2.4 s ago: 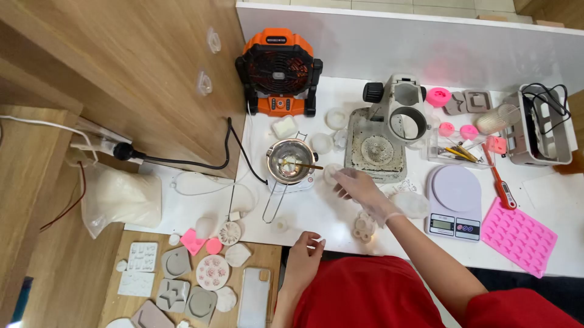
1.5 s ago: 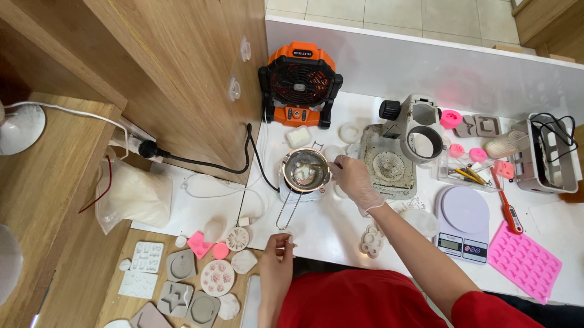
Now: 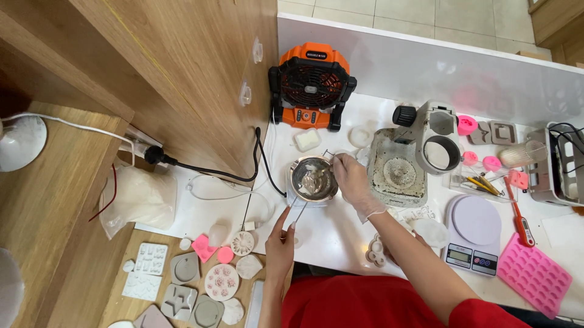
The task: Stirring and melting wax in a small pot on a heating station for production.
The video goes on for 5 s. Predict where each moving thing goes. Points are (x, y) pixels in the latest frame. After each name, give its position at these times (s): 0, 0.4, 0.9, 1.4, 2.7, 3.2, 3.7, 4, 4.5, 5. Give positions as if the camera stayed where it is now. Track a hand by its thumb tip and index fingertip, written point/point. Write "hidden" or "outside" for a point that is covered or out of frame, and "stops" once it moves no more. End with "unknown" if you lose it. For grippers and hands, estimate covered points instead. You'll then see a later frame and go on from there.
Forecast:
right hand: (336, 162)/(332, 164) (342, 165)/(336, 165) (337, 176)/(332, 175) (330, 183)/(325, 176) (331, 174)/(329, 169) (333, 164)/(335, 170) (333, 174)/(333, 170) (332, 175)/(332, 173) (331, 173)/(332, 170) (331, 169)/(331, 169)

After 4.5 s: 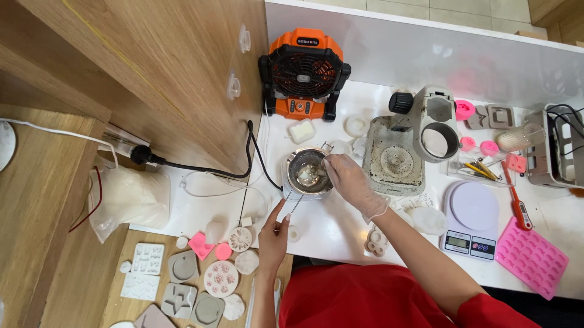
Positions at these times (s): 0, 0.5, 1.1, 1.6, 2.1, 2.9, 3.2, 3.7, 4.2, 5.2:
right hand: (326, 165)/(328, 162) (326, 162)/(326, 161) (327, 162)/(328, 161) (326, 162)/(326, 159) (326, 166)/(325, 166) (337, 169)/(338, 169) (327, 171)/(325, 166) (332, 167)/(332, 163) (333, 166)/(334, 166) (328, 175)/(327, 172)

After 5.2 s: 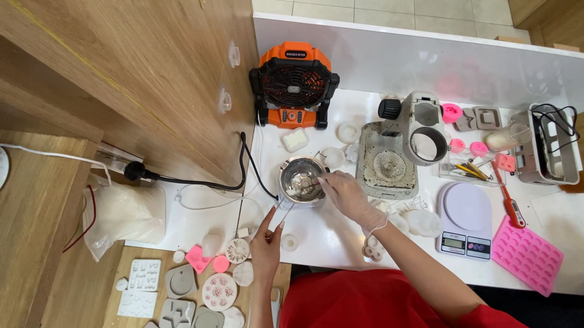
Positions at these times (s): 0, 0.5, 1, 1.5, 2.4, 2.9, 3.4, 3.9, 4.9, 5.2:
thin metal stirring spoon: (313, 185) (310, 178) (318, 183) (318, 175) (308, 177) stops
right hand: (322, 183)/(322, 180) (320, 185)/(313, 176) (326, 183)/(323, 183) (328, 175)/(323, 172) (312, 174)/(316, 172) (306, 166)/(310, 166) (304, 170)/(308, 167) (305, 173)/(307, 168) stops

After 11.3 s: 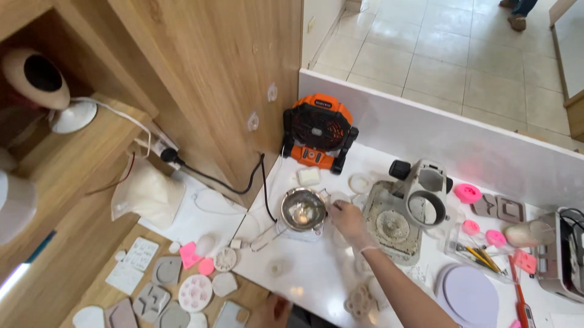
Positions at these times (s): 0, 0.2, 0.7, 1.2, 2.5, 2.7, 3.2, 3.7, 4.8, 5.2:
small steel melting pot with wire handle: (303, 210) (303, 210) (311, 220) (313, 214) stops
thin metal stirring spoon: (318, 207) (318, 218) (323, 227) (327, 227) (326, 225) (328, 225) (332, 227) (324, 225) stops
left hand: (290, 295)/(286, 291) (282, 268)/(280, 258) (296, 249)/(284, 234) (289, 242)/(278, 234) (290, 260)/(287, 241) (290, 260)/(287, 241) (291, 258)/(285, 239) (295, 253)/(287, 232) (290, 259)/(287, 239) (292, 259)/(288, 240)
right hand: (329, 204)/(330, 212) (328, 212)/(332, 218) (338, 221)/(338, 233) (341, 219)/(342, 230) (334, 217)/(335, 215) (336, 216)/(338, 216) (342, 220)/(335, 223) (342, 220)/(342, 219) (335, 217)/(334, 219) (332, 218)/(328, 219)

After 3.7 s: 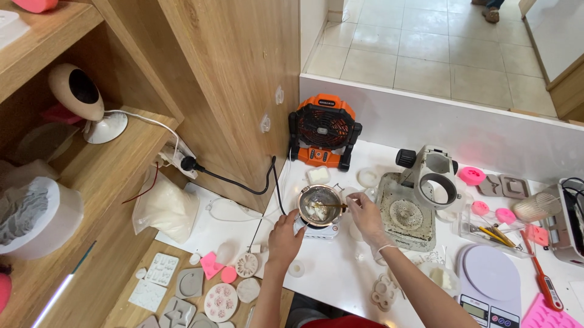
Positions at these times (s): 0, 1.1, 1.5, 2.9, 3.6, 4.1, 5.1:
right hand: (347, 199)/(348, 200) (339, 193)/(339, 197) (336, 194)/(334, 196) (337, 197)/(336, 200) (339, 191)/(342, 193) (340, 195)/(342, 196) (332, 201)/(333, 198)

